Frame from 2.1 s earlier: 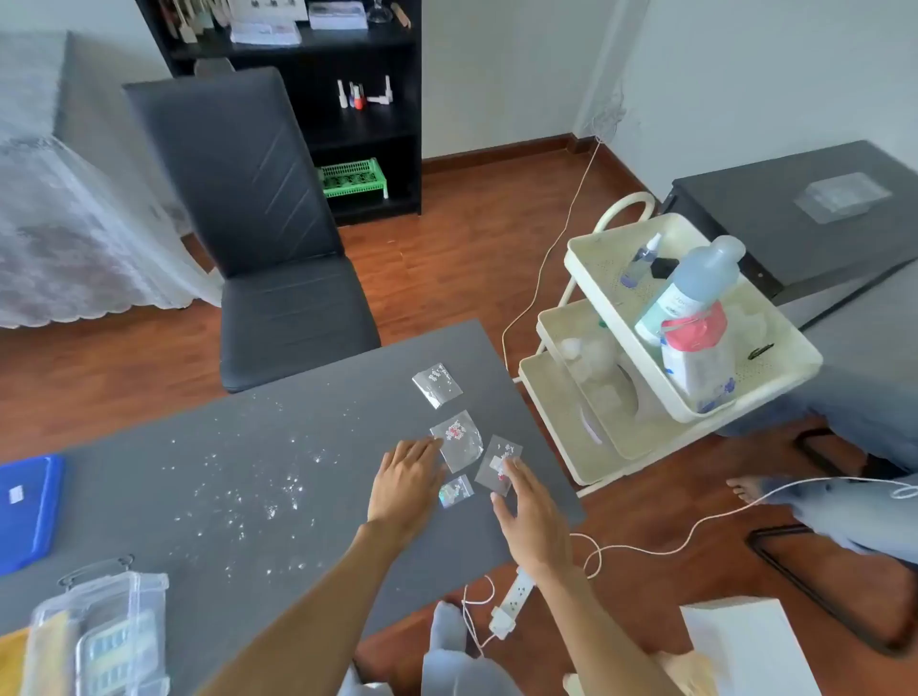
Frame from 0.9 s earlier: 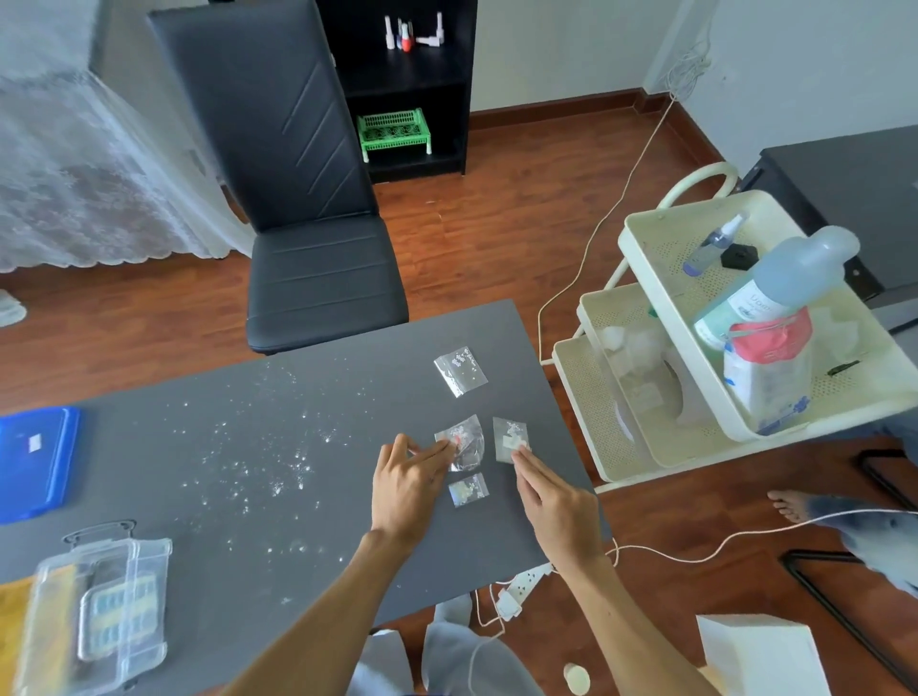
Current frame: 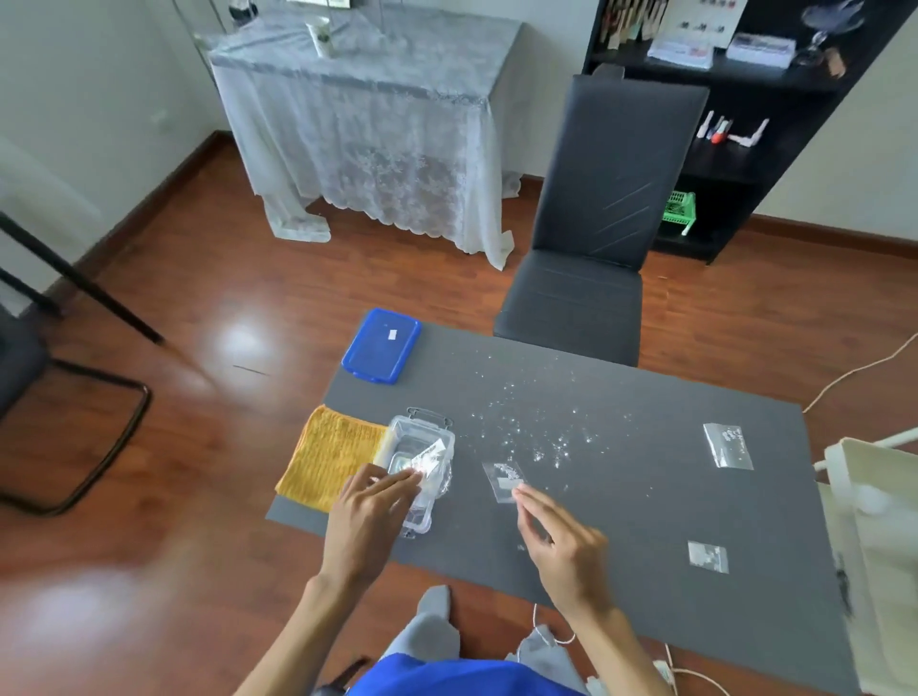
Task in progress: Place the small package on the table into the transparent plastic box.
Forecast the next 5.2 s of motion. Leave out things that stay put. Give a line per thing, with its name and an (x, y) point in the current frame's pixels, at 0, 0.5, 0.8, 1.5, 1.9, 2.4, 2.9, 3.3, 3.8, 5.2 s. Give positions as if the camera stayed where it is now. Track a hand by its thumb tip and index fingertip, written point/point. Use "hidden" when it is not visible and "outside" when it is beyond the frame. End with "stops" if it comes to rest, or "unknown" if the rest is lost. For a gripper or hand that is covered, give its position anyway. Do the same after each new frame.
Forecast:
clear packet with red and white pieces: (426, 462) (402, 465) (390, 459) (390, 459) (390, 459) hidden hidden hidden hidden hidden
clear packet with white pieces: (503, 481) (444, 489) (423, 476) (397, 475) (391, 472) hidden hidden hidden hidden hidden
shiny silvery packet: (727, 446) (727, 446) (727, 446) (727, 446) (727, 446) (727, 446) (727, 446) (727, 451) (720, 449) (406, 462)
tiny packet with bluish pieces: (707, 557) (707, 557) (707, 557) (707, 557) (707, 557) (707, 557) (707, 557) (717, 541) (721, 538) (541, 488)
left hand: (415, 491)/(419, 478) (401, 495)/(399, 486) (379, 495)/(379, 470) (381, 525)/(367, 502) (371, 510)/(370, 487) (570, 489)/(572, 457) (711, 471)/(708, 451) (715, 468)/(713, 442) (700, 467)/(704, 462) (409, 486)/(413, 481)
right hand: (525, 509)/(520, 494) (461, 516)/(458, 500) (442, 499)/(439, 485) (417, 484)/(413, 481) (420, 475)/(410, 461) (641, 539)/(650, 511) (696, 565)/(704, 545) (708, 558)/(727, 548) (719, 552)/(733, 538) (550, 508)/(547, 492)

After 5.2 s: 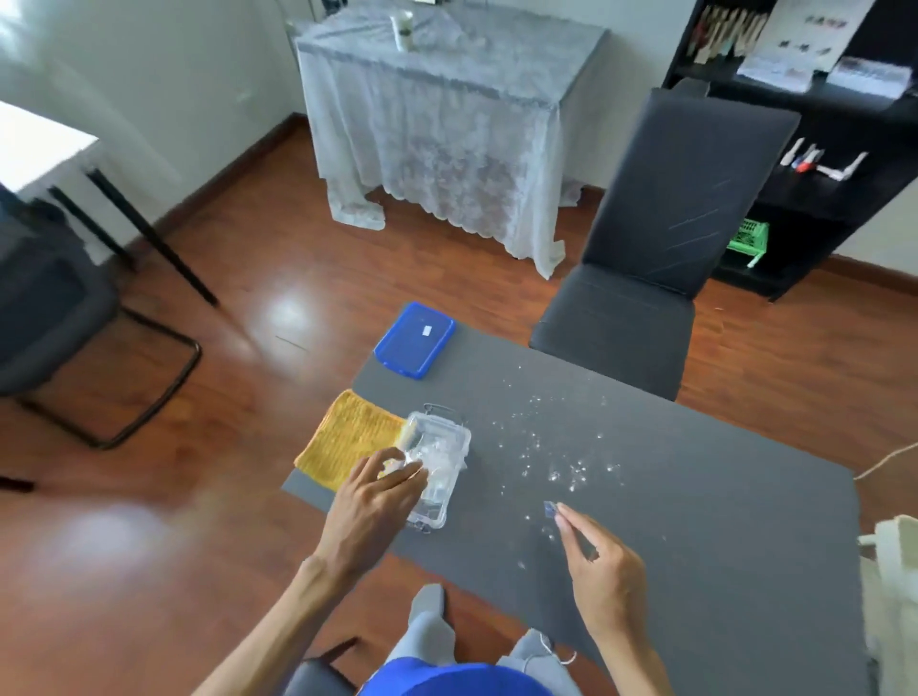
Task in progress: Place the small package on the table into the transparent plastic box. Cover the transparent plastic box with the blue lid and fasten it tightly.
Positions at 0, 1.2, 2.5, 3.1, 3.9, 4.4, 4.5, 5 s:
tiny packet with bluish pieces: (551, 509) (409, 457) hidden hidden hidden hidden hidden hidden
blue plastic lid: (415, 340) (415, 340) (415, 340) (415, 343) (422, 404) (422, 463) stops
left hand: (418, 485)/(423, 480) (391, 507)/(390, 445) (370, 343)/(364, 331) (383, 351)/(379, 337) (369, 423)/(377, 403) (367, 478)/(375, 456) (371, 480)/(377, 457) (390, 480)/(395, 438)
right hand: (558, 532)/(557, 515) (415, 456)/(420, 454) (424, 357)/(436, 346) (421, 352)/(442, 339) (438, 433)/(455, 408) (434, 490)/(452, 465) (437, 490)/(454, 465) (445, 453)/(470, 431)

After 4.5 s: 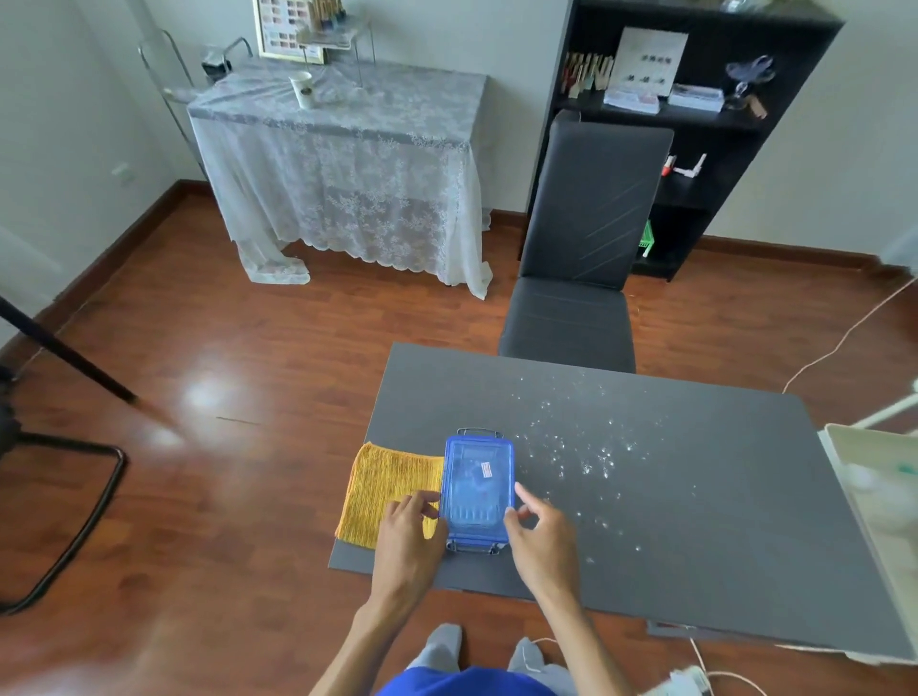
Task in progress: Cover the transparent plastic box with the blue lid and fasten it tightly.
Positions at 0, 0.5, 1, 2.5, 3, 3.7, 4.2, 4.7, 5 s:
transparent plastic box: (476, 498) (476, 498) (476, 498) (476, 498) (476, 498) (483, 474) (464, 425) (416, 370) (407, 366)
blue plastic lid: (478, 489) (480, 485) (480, 483) (485, 461) (482, 464) (483, 467) (464, 418) (415, 362) (406, 356)
left hand: (443, 518)/(440, 494) (465, 512)/(452, 470) (467, 510)/(454, 476) (469, 492)/(468, 457) (468, 517)/(466, 463) (461, 486)/(450, 458) (435, 438)/(431, 411) (385, 373)/(384, 357) (376, 369)/(372, 354)
right hand: (510, 509)/(515, 481) (507, 470)/(519, 444) (485, 455)/(493, 419) (499, 537)/(501, 477) (501, 520)/(500, 476) (511, 489)/(526, 463) (491, 438)/(499, 419) (436, 378)/(449, 355) (433, 374)/(449, 353)

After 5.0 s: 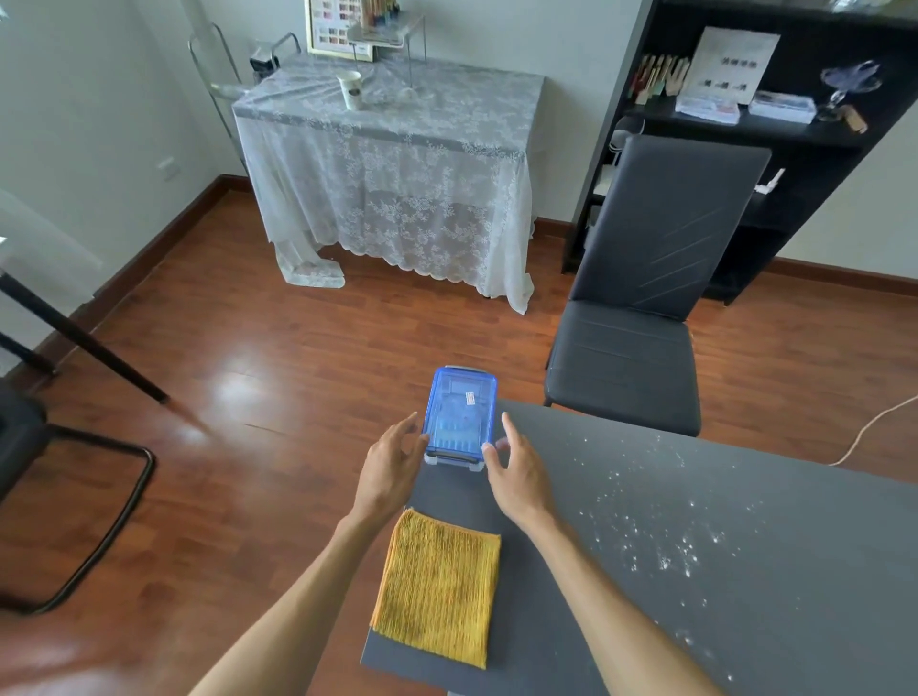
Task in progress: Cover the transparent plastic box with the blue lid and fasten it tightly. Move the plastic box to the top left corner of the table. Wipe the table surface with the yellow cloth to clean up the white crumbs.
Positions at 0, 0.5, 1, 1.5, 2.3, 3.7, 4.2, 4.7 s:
yellow cloth: (439, 587) (439, 587) (447, 596) outside (732, 669) (719, 526) (789, 612) (715, 677)
left hand: (425, 435)/(419, 413) (400, 668)/(401, 632) (402, 626)/(402, 626) outside (673, 585)/(670, 584) (535, 578)/(530, 531) (534, 588)/(532, 532) (528, 593)/(519, 541)
right hand: (489, 443)/(507, 414) (460, 682)/(460, 630) (497, 644)/(486, 626) outside/(687, 686) (765, 612)/(756, 598) (681, 518)/(694, 487) (748, 600)/(758, 567) (668, 685)/(665, 625)

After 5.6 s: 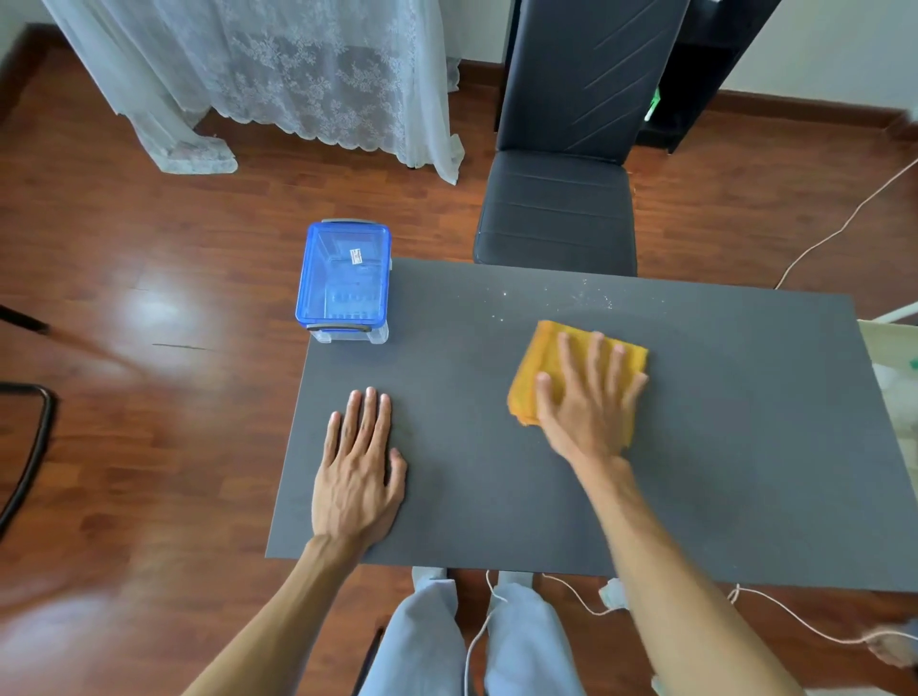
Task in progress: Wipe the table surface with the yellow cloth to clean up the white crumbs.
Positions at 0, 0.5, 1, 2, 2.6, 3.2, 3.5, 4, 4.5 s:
yellow cloth: (577, 383) (647, 437) (660, 520) (576, 467) (570, 392) (546, 351) (677, 366) (550, 398) (481, 301)
left hand: (388, 450)/(377, 400) (379, 451)/(370, 399) (389, 457)/(377, 414) (487, 447)/(470, 404) (461, 361)/(441, 324) (450, 346)/(433, 307) (447, 348)/(432, 306) (444, 362)/(429, 323) (404, 402)/(399, 356)
right hand: (543, 378)/(566, 341) (618, 434)/(643, 403) (628, 517)/(643, 472) (545, 477)/(548, 423) (539, 399)/(548, 351) (517, 358)/(523, 312) (651, 359)/(667, 332) (527, 412)/(518, 371) (451, 309)/(451, 274)

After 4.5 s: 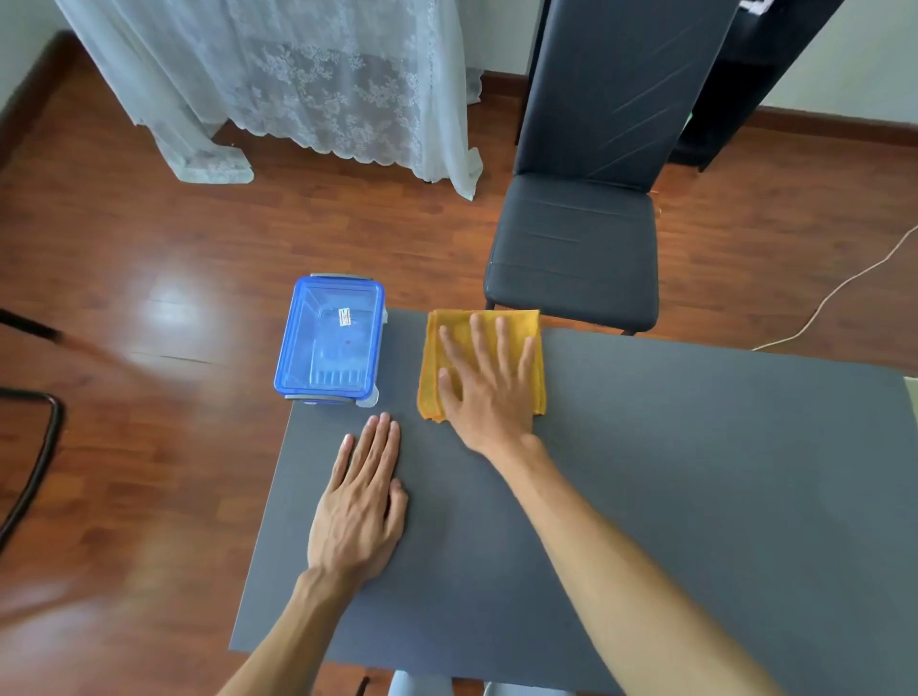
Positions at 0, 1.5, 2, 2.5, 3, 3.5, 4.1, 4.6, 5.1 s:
yellow cloth: (482, 364) (624, 628) (649, 619) (663, 547) (700, 399) (739, 412) (706, 453) (654, 535) (435, 579)
left hand: (391, 479)/(388, 426) (384, 517)/(366, 463) (495, 515)/(477, 463) (541, 486)/(513, 437) (522, 467)/(493, 418) (452, 485)/(421, 436) (412, 504)/(406, 451) (353, 523)/(352, 468) (348, 519)/(350, 465)
right hand: (449, 373)/(451, 333) (590, 637)/(590, 570) (621, 643)/(607, 577) (637, 561)/(621, 511) (674, 400)/(680, 357) (700, 406)/(720, 368) (671, 446)/(690, 405) (618, 539)/(640, 493) (395, 588)/(409, 521)

